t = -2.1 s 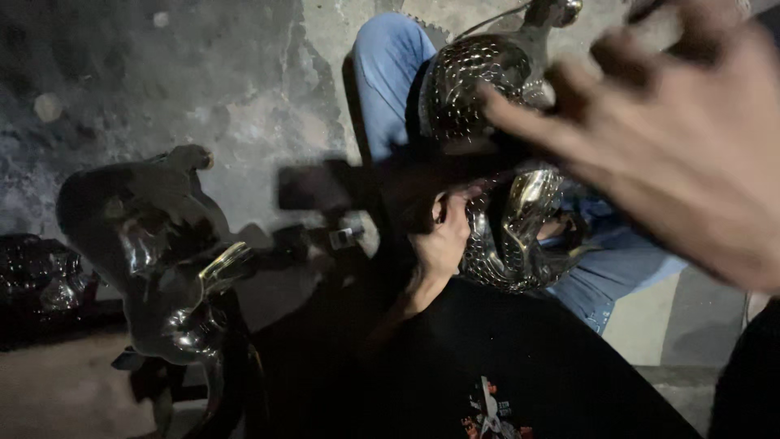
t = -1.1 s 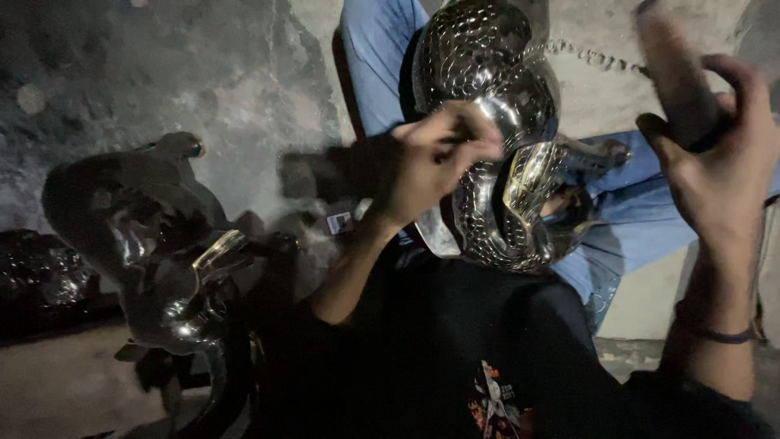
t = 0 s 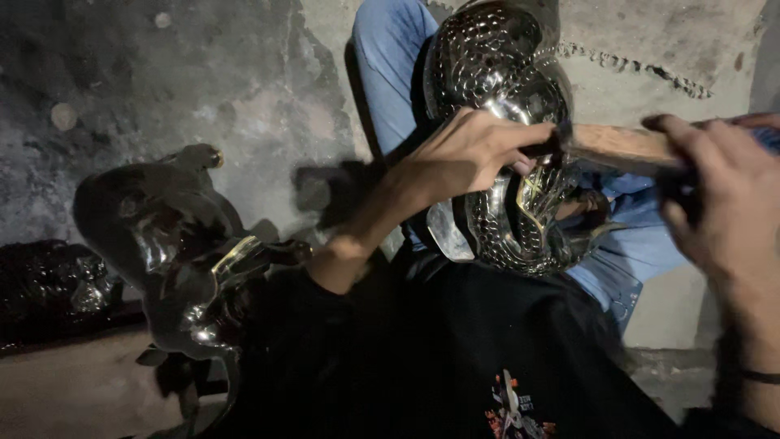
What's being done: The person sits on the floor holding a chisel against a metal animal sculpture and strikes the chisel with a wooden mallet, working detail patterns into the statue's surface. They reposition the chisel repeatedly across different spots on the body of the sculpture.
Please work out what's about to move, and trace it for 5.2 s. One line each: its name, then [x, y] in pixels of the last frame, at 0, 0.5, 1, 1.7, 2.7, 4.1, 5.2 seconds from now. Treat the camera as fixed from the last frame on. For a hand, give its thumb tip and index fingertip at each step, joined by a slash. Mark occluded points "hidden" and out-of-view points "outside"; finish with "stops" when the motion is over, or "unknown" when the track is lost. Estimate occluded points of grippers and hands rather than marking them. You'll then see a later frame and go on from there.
metal chisel: [545, 144] [516, 138] [483, 155] hidden [548, 130] [534, 128] [457, 131]
wooden mallet stick: [652, 151] [627, 122] [678, 32] [484, 121] [693, 129] [665, 122] [537, 27]
left hand: [495, 147]/[552, 132] [509, 147]/[527, 131] [494, 157]/[502, 159] [471, 174]/[463, 165] [522, 129]/[563, 107] [510, 138]/[540, 110] [467, 132]/[469, 125]
right hand: [687, 187]/[680, 130] [710, 142]/[678, 109] [636, 101]/[607, 41] [590, 102]/[501, 67] [658, 147]/[680, 133] [682, 146]/[661, 111] [623, 29]/outside

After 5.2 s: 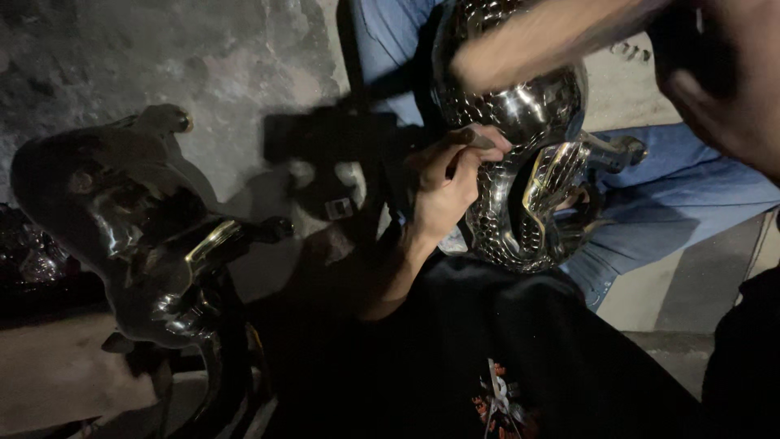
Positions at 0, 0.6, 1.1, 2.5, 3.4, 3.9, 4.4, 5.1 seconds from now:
metal chisel: [473, 139] [470, 142] [473, 146] [467, 158] [436, 138] [419, 127] [436, 87] [532, 112]
wooden mallet stick: [573, 30] [537, 77] [559, 37] [670, 37] [464, 139] [574, 74] [732, 153] [697, 101]
left hand: [483, 140]/[488, 135] [482, 150]/[491, 149] [492, 152]/[493, 148] [485, 164]/[488, 163] [478, 169]/[482, 175] [444, 144]/[431, 134] [462, 106]/[458, 79] [513, 124]/[537, 92]
right hand: [667, 46]/[652, 1] [626, 70]/[590, 31] [650, 48]/[634, 19] [644, 79]/[648, 9] [574, 65]/[489, 50] [642, 112]/[622, 67] [697, 128]/[742, 114] [670, 122]/[659, 148]

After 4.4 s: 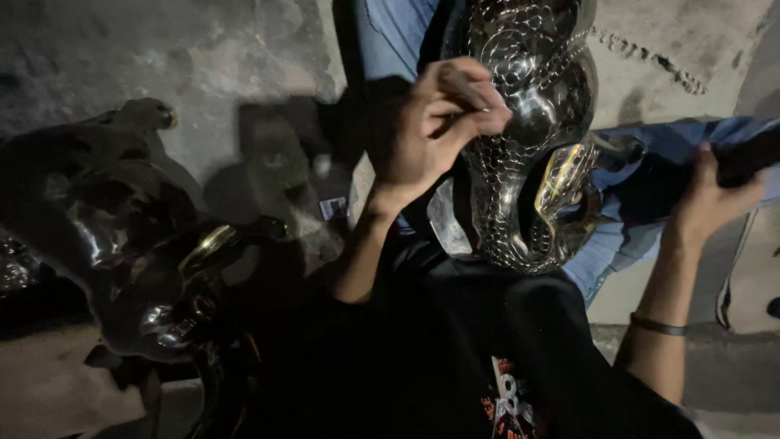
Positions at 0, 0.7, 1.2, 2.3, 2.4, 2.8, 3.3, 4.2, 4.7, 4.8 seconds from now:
metal chisel: [464, 91] [562, 118] [567, 143] [548, 120] [545, 117] [541, 107] [507, 85] [460, 106] [434, 72] [472, 86]
wooden mallet stick: [750, 159] [722, 107] [723, 158] [723, 189] [725, 171] [735, 94] outside [455, 11] outside [766, 18]
left hand: [492, 112]/[488, 83] [539, 129]/[569, 97] [523, 132]/[593, 118] [515, 127]/[548, 103] [515, 128]/[544, 100] [507, 120]/[533, 101] [490, 100]/[511, 85] [472, 118]/[477, 116] [467, 94]/[464, 83] [493, 108]/[494, 95]
right hand: [715, 133]/[760, 120] [695, 128]/[680, 154] [706, 169]/[695, 159] [707, 179]/[719, 140] [710, 169]/[719, 129] [693, 119]/[686, 78] [646, 42]/outside outside [704, 71]/outside [688, 90]/[767, 22]

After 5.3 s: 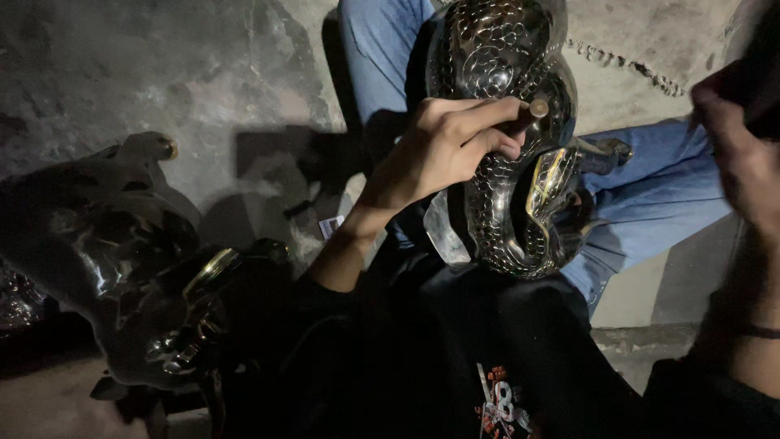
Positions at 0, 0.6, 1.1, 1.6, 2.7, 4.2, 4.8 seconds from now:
metal chisel: [529, 117] [523, 125] [558, 149] [521, 38] outside outside outside
wooden mallet stick: [753, 76] [630, 104] [689, 155] [766, 160] [768, 15] outside outside
left hand: [512, 133]/[529, 116] [511, 139]/[530, 121] [523, 147]/[557, 134] [542, 83]/[545, 77] outside outside outside
right hand: [700, 121]/[697, 111] [685, 126]/[679, 62] [682, 173]/[737, 129] [712, 170]/outside [685, 67]/[725, 35] outside outside

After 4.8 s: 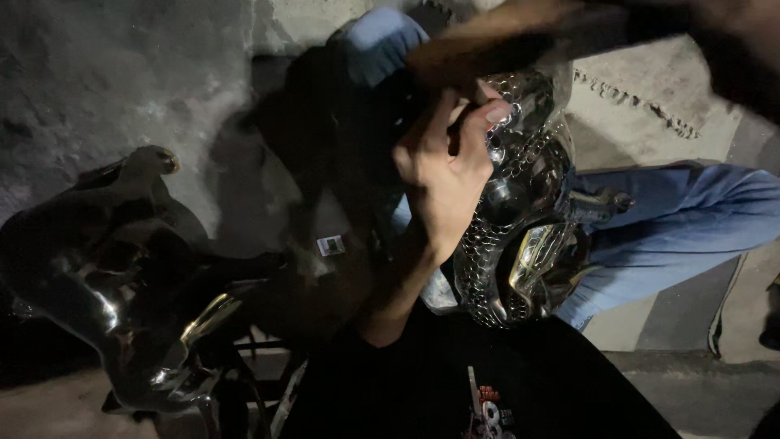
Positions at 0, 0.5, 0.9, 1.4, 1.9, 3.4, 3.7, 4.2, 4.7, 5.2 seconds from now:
metal chisel: [473, 95] [459, 110] [469, 114] [479, 101] [486, 82] [568, 53] [590, 57] [607, 82] [617, 123] [600, 78]
wooden mallet stick: [561, 34] [642, 17] [507, 60] [525, 37] outside outside [691, 34] [768, 84] outside [743, 164]
left hand: [488, 98]/[488, 102] [488, 121]/[481, 116] [484, 127]/[488, 117] [497, 111]/[486, 103] [508, 102]/[488, 71] [552, 93]/[567, 22] [556, 96]/[591, 33] [565, 100]/[612, 49] [568, 136]/[618, 131] [576, 106]/[614, 80]
right hand: [650, 69]/[618, 44] [628, 71]/[602, 40] [607, 64]/[582, 31] [641, 45]/[625, 5] [721, 47]/outside [724, 70]/outside [688, 88]/[745, 4] [678, 138]/[757, 67] [704, 176]/outside [661, 183]/[745, 158]

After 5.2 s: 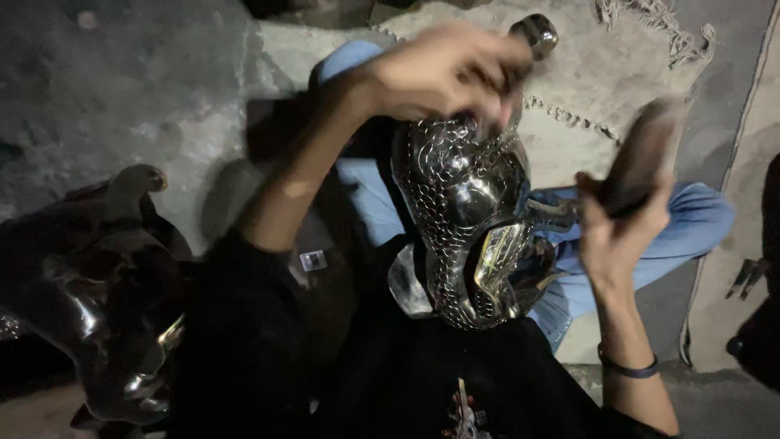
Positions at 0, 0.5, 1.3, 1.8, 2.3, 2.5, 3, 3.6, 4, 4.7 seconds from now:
metal chisel: [509, 85] [421, 105] [429, 110] [438, 103] [456, 96] [464, 92] [476, 90] [506, 98] [534, 118] [430, 95]
wooden mallet stick: [640, 159] [620, 78] hidden hidden hidden hidden hidden [661, 94] [690, 128] [627, 89]
left hand: [495, 107]/[520, 87] [442, 123]/[435, 114] [453, 130]/[433, 131] [458, 122]/[440, 121] [466, 111]/[449, 121] [465, 109]/[457, 106] [476, 115]/[477, 77] [488, 128]/[510, 71] [501, 136]/[547, 96] [457, 129]/[447, 105]
right hand: [583, 178]/[640, 153] [577, 102]/[610, 59] [613, 96]/[614, 66] [599, 102]/[599, 67] [594, 100]/[594, 57] [593, 103]/[591, 57] [584, 105]/[580, 55] [614, 97]/[658, 24] [641, 129]/[733, 74] [594, 130]/[639, 100]

